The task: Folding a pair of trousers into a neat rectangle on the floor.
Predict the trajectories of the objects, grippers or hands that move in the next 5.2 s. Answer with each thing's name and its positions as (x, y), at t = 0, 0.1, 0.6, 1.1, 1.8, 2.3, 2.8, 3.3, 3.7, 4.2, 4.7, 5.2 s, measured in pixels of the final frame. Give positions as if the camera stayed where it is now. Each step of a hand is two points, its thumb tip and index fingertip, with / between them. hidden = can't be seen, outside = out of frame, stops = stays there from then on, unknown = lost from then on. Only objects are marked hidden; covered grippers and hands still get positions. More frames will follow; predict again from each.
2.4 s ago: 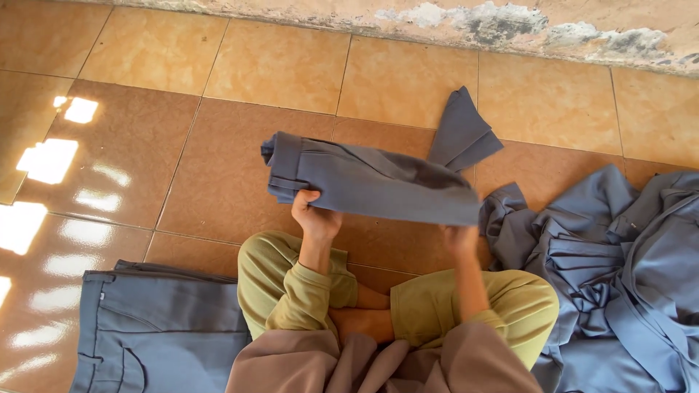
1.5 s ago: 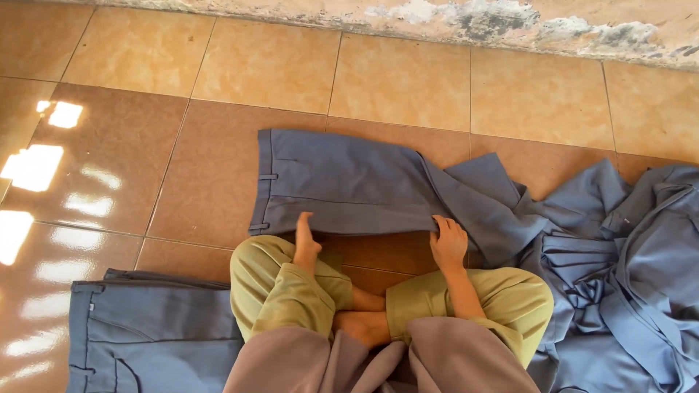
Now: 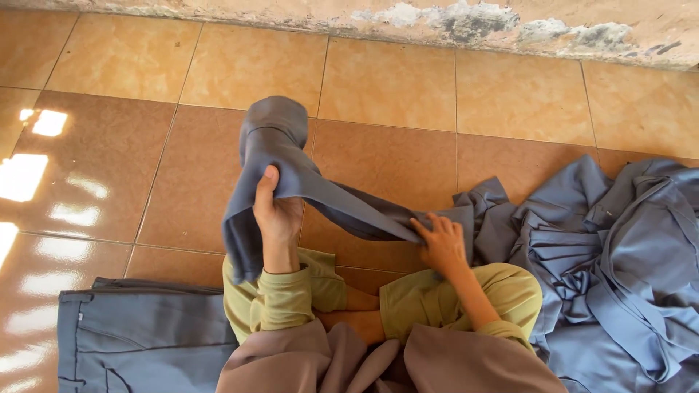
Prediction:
blue-grey trousers: (297, 177) (304, 177) (334, 183) (328, 188) (385, 188) (386, 187) (364, 158) (365, 177) (351, 173) (301, 172) (300, 172) (291, 170)
left hand: (270, 173)/(277, 159) (271, 171)/(281, 157) (262, 164)/(278, 152) (266, 160)/(286, 159) (243, 182)/(241, 202) (249, 169)/(245, 170) (229, 194)/(214, 191) (353, 234)/(348, 198) (320, 214)/(322, 191) (297, 225)/(291, 198) (307, 216)/(303, 214) (293, 220)/(287, 205)
right hand: (422, 242)/(412, 221) (409, 243)/(396, 230) (481, 197)/(474, 188) (400, 256)/(414, 237) (549, 221)/(554, 201) (546, 180)/(543, 167) (493, 212)/(496, 197) (464, 227)/(467, 216) (458, 229)/(462, 213) (436, 229)/(438, 215) (448, 233)/(451, 214) (444, 229)/(441, 216)

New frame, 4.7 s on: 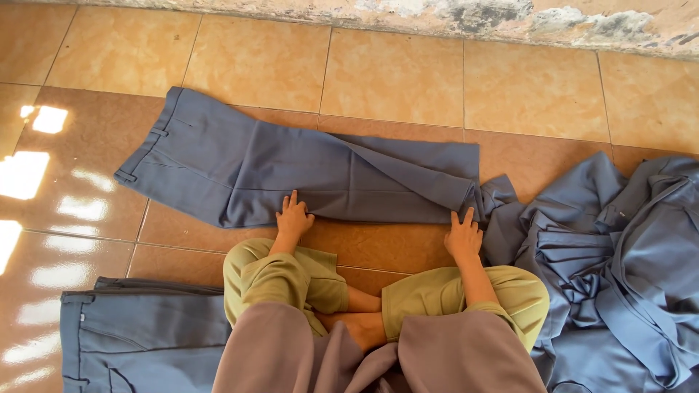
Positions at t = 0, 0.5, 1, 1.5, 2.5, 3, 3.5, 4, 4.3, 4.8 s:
blue-grey trousers: (300, 171) (291, 170) (293, 177) (292, 179) (292, 177) (294, 177) (294, 177) (307, 182) (329, 181) (314, 183)
left hand: (309, 217)/(305, 214) (294, 220)/(288, 205) (302, 228)/(305, 227) (305, 231)/(305, 227) (319, 234)/(316, 228) (324, 236)/(322, 231) (323, 238)/(322, 234) (346, 236)/(345, 234) (384, 245)/(385, 239) (407, 226)/(402, 231)
right hand: (452, 233)/(455, 213) (449, 229)/(445, 216) (441, 237)/(452, 232) (448, 224)/(469, 202) (453, 223)/(464, 222) (463, 224)/(474, 223) (458, 229)/(476, 228) (496, 202)/(494, 202) (521, 202)/(528, 199) (424, 221)/(422, 215)

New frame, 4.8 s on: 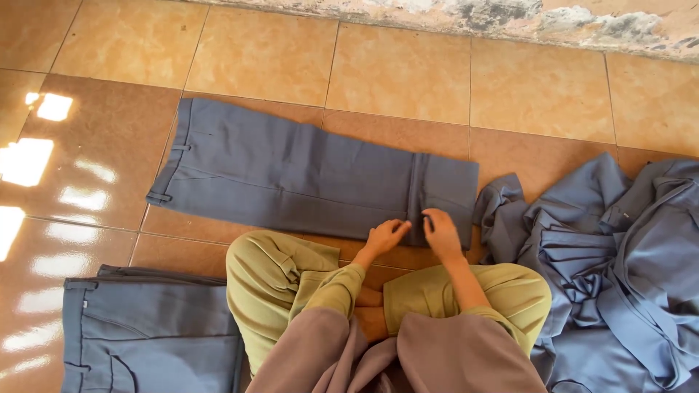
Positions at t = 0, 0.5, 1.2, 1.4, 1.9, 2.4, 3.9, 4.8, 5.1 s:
blue-grey trousers: (317, 177) (304, 175) (285, 169) (286, 169) (340, 179) (346, 179) (384, 181) (370, 179) (357, 179)
left hand: (409, 222)/(403, 227) (373, 207)/(367, 194) (299, 201)/(285, 185) (299, 206)/(288, 184) (339, 216)/(334, 190) (327, 208)/(304, 188) (312, 200)/(296, 180) (362, 197)/(358, 187) (302, 187)/(297, 178)
right hand: (425, 218)/(424, 212) (405, 223)/(414, 215) (401, 232)/(401, 220) (403, 229)/(401, 219) (471, 220)/(478, 220) (455, 220)/(463, 222) (424, 220)/(421, 212) (405, 228)/(415, 204) (423, 234)/(419, 207)

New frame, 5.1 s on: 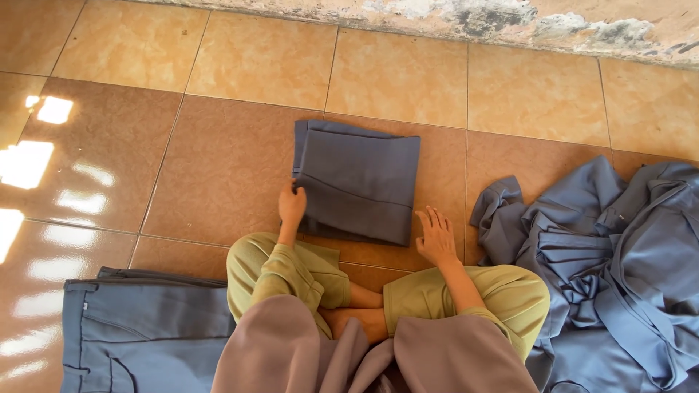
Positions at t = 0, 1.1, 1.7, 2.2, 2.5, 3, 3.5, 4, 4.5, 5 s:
blue-grey trousers: (355, 182) (378, 180) (374, 176) (370, 176) (379, 189) (380, 191) (379, 193) (379, 194) (381, 202) (380, 202)
left hand: (301, 191)/(295, 182) (339, 216)/(320, 183) (341, 230)/(339, 221) (332, 215)/(314, 205) (340, 227)/(323, 215) (343, 216)/(340, 215) (337, 225)/(322, 216) (337, 220)/(322, 213) (339, 230)/(326, 227) (327, 208)/(325, 205)
right hand: (421, 237)/(417, 211) (411, 244)/(403, 223) (421, 230)/(430, 226) (408, 234)/(422, 227) (409, 238)/(417, 240) (412, 231)/(412, 224) (406, 234)/(420, 238) (409, 238)/(412, 230) (407, 253)/(421, 247) (417, 231)/(418, 229)

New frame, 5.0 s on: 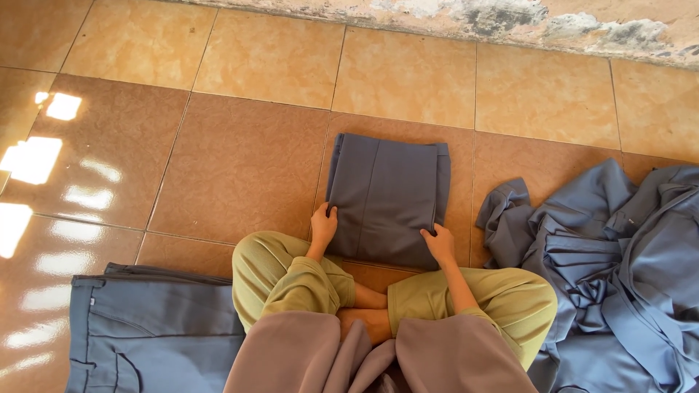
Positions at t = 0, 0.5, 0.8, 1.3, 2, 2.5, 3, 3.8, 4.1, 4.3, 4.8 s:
blue-grey trousers: (387, 201) (385, 199) (383, 199) (389, 197) (420, 167) (399, 186) (391, 189) (365, 184) (364, 185) (377, 189) (390, 190)
left hand: (334, 207)/(331, 204) (335, 217)/(326, 214) (343, 235)/(323, 225) (368, 231)/(352, 208) (380, 216)/(376, 208) (356, 216)/(344, 215) (342, 217)/(335, 212) (371, 238)/(364, 211) (372, 238)/(365, 212) (372, 238)/(365, 211) (365, 222)/(353, 207)
right hand: (423, 230)/(425, 229) (431, 225)/(436, 227) (439, 224)/(444, 227) (426, 229)/(440, 216) (370, 199)/(371, 177) (393, 216)/(393, 208) (429, 227)/(446, 226) (372, 217)/(372, 193) (372, 213)/(374, 198) (409, 209)/(419, 199) (438, 224)/(447, 220)

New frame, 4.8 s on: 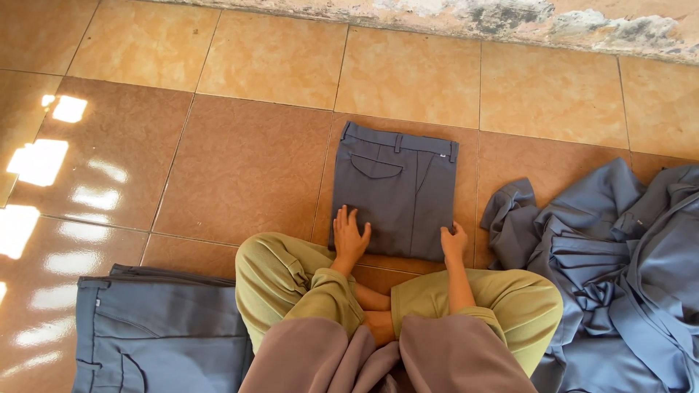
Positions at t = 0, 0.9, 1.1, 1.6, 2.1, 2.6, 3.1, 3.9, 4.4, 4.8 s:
blue-grey trousers: (393, 192) (391, 192) (390, 193) (393, 203) (393, 199) (390, 211) (393, 216) (331, 202) (182, 284) outside
left hand: (369, 225)/(356, 210) (339, 217)/(330, 213) (339, 222)/(328, 214) (335, 199)/(331, 199) (340, 204)/(329, 203) (350, 204)/(341, 204) (344, 197)/(343, 198) (248, 258)/(263, 245) outside/(105, 369) outside
right hand: (442, 227)/(451, 222) (442, 223)/(454, 223) (437, 227)/(449, 223) (447, 232)/(450, 227) (443, 223)/(454, 222) (438, 217)/(442, 216) (447, 210)/(448, 210) (411, 197)/(405, 184) (276, 229)/(255, 218) (123, 305)/(120, 304)

